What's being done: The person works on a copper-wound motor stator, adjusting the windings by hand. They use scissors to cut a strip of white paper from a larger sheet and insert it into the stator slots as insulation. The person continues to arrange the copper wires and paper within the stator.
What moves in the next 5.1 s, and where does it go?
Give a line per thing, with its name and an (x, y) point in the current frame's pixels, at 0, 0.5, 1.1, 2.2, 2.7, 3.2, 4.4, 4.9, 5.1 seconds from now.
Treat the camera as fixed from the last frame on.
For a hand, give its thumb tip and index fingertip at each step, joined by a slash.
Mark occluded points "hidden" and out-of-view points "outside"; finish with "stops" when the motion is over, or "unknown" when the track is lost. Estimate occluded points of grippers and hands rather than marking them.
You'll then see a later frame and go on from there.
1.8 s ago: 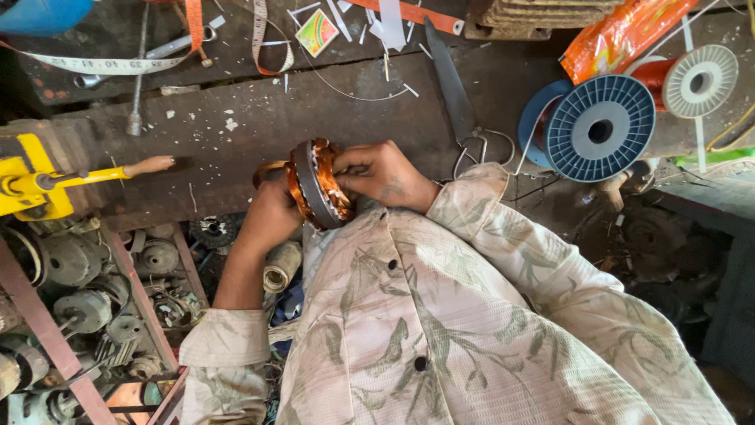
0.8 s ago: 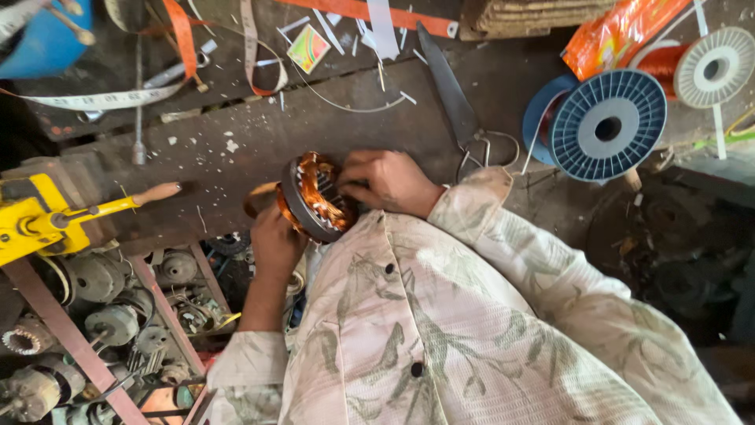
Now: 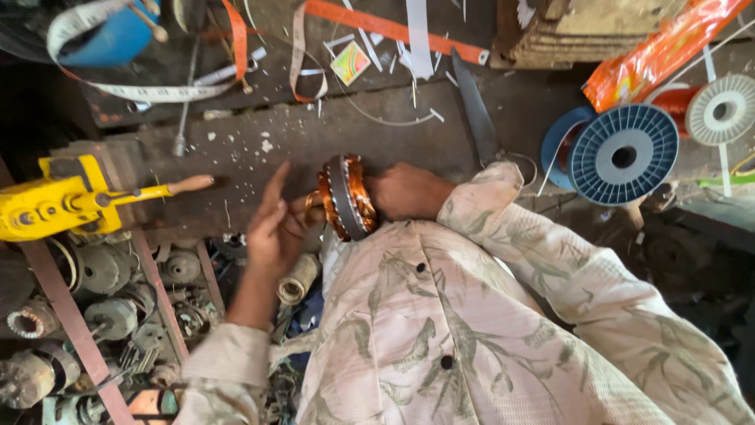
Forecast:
copper-wound motor stator: (347, 197) (347, 195) (337, 190) (335, 190) (335, 195) (333, 184) (330, 183) (337, 189) (335, 193)
left hand: (283, 203)/(288, 163) (338, 201)/(283, 164) (325, 188)/(318, 171) (329, 191)/(314, 185) (330, 204)/(325, 192) (326, 203)/(320, 178) (329, 201)/(321, 188) (326, 201)/(330, 184) (322, 180)/(304, 172)
right hand: (385, 206)/(387, 199) (367, 202)/(361, 205) (364, 195)/(364, 188) (360, 185)/(369, 165) (360, 192)/(360, 174) (365, 180)/(362, 165) (363, 180)/(358, 168) (358, 181)/(366, 169) (361, 184)/(365, 170)

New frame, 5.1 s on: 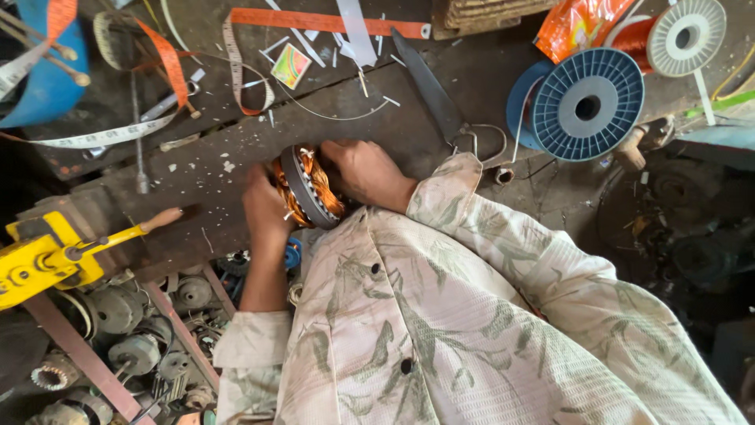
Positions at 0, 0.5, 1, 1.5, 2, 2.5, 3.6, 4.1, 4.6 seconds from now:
copper-wound motor stator: (307, 187) (311, 195) (298, 213) (286, 258) stops
large metal scissors: (446, 116) (446, 116) (446, 116) (449, 112) (457, 121) (472, 183) (418, 157) (439, 163) (441, 160)
long white paper strip: (355, 31) (355, 31) (355, 31) (355, 31) outside outside (438, 38) outside (454, 50)
left hand: (293, 176)/(273, 171) (300, 181)/(295, 147) (295, 183)/(294, 153) (245, 183)/(217, 134) (374, 74)/(369, 7) outside (361, 93)/(349, 100) (360, 59)/(334, 22) (402, 98)/(397, 83)
right hand: (332, 172)/(333, 158) (323, 169)/(329, 154) (435, 147)/(437, 131) (470, 143)/(473, 120) (466, 158)/(481, 112) (511, 240)/(445, 173) (418, 216)/(403, 157) (434, 224)/(419, 155) (434, 222)/(423, 153)

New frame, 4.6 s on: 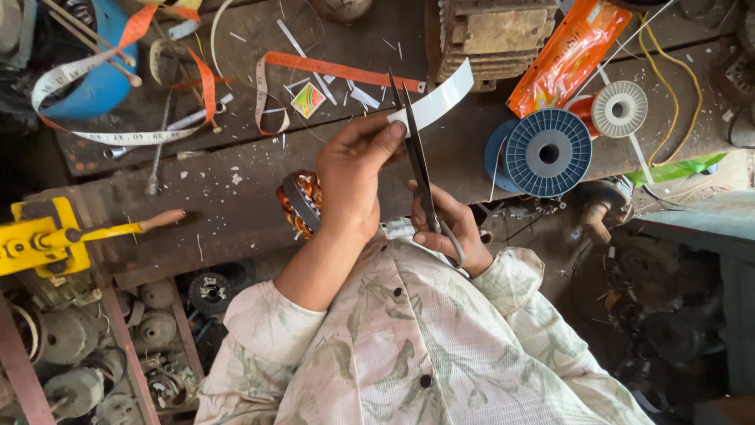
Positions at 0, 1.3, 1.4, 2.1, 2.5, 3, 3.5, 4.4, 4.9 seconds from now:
large metal scissors: (425, 189) (421, 159) stops
long white paper strip: (436, 102) (406, 100) stops
small white paper piece: hidden (397, 182) (409, 186) (411, 233) (373, 207) hidden hidden hidden hidden
left hand: (395, 130)/(393, 120) (393, 179)/(398, 167) (396, 182)/(398, 172) (402, 233)/(399, 227) (319, 248)/(277, 229) (305, 221)/(277, 197) (294, 214)/(305, 235) (302, 227)/(304, 224) (310, 263)/(292, 216)
right hand: (415, 241)/(411, 184) (422, 203)/(427, 171) (411, 213)/(422, 175) (415, 238)/(420, 226) (382, 210)/(383, 202) (326, 208)/(325, 197) (326, 201)/(329, 192) (326, 203)/(335, 193) (329, 214)/(330, 194)

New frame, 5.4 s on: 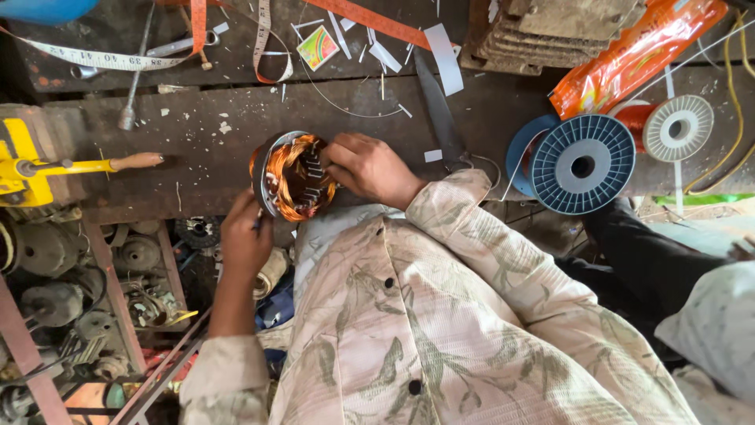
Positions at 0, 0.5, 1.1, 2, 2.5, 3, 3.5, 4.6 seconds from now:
copper-wound motor stator: (294, 176) (311, 183) (310, 180) (315, 181) (309, 181) (314, 184) (309, 185) (305, 184)
left hand: (270, 211)/(271, 189) (304, 210)/(304, 203) (299, 208)/(302, 189) (297, 206)/(300, 196) (302, 197)/(300, 171) (308, 193)/(310, 171) (304, 217)/(314, 186) (307, 216)/(308, 189)
right hand: (329, 171)/(328, 161) (359, 193)/(337, 175) (352, 191)/(336, 174) (347, 193)/(340, 163) (343, 197)/(338, 182) (346, 194)/(344, 181) (349, 195)/(345, 185) (360, 197)/(337, 183)

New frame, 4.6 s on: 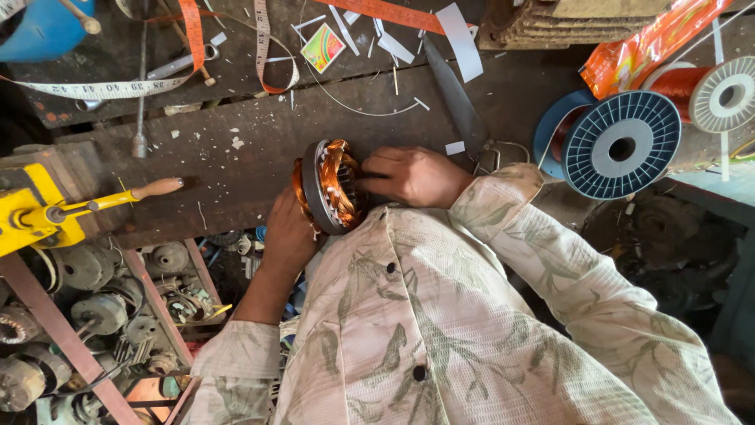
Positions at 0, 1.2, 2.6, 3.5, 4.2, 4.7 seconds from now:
copper-wound motor stator: (328, 187) (330, 182) (337, 182) (353, 197) (349, 205) (339, 195)
small white paper piece: (454, 148) (454, 148) hidden (383, 192) (378, 193) hidden
left hand: (331, 217)/(331, 190) (332, 216)/(326, 194) (304, 214)/(310, 198) (385, 202)/(379, 181) (356, 188)/(312, 149) (341, 184)/(319, 150)
right hand: (386, 196)/(362, 183) (379, 187)/(359, 177) (453, 167)/(431, 152) (399, 193)/(394, 182) (390, 202)/(389, 191) (373, 202)/(369, 189)

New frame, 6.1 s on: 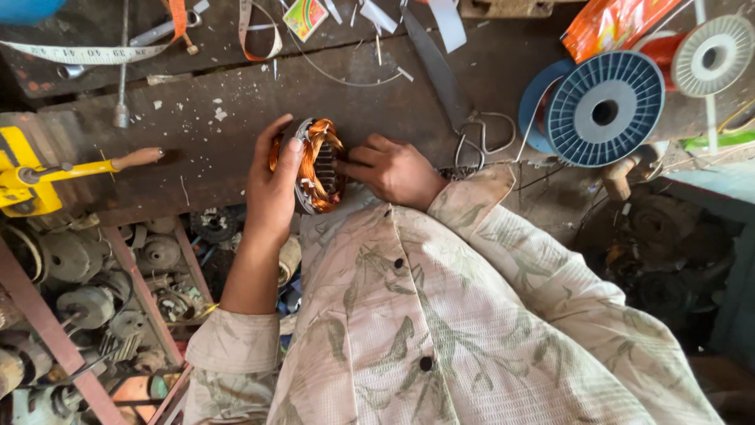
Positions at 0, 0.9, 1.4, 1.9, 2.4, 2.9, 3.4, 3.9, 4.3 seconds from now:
copper-wound motor stator: (310, 165) (320, 179) (319, 208) (248, 248) (171, 281) (229, 239) (252, 218) (295, 164) (279, 151)
left hand: (296, 144)/(292, 121) (336, 170)/(327, 157) (297, 174)/(291, 127) (315, 197)/(283, 158) (150, 240)/(222, 127) (232, 215)/(269, 159) (247, 188)/(288, 156) (222, 170)/(225, 146) (286, 142)/(289, 118)
right hand: (368, 179)/(338, 165) (304, 253)/(322, 200) (380, 214)/(356, 165) (252, 321)/(291, 258) (253, 239)/(224, 195) (285, 180)/(267, 140) (305, 165)/(309, 139) (341, 139)/(362, 122) (383, 91)/(385, 93)

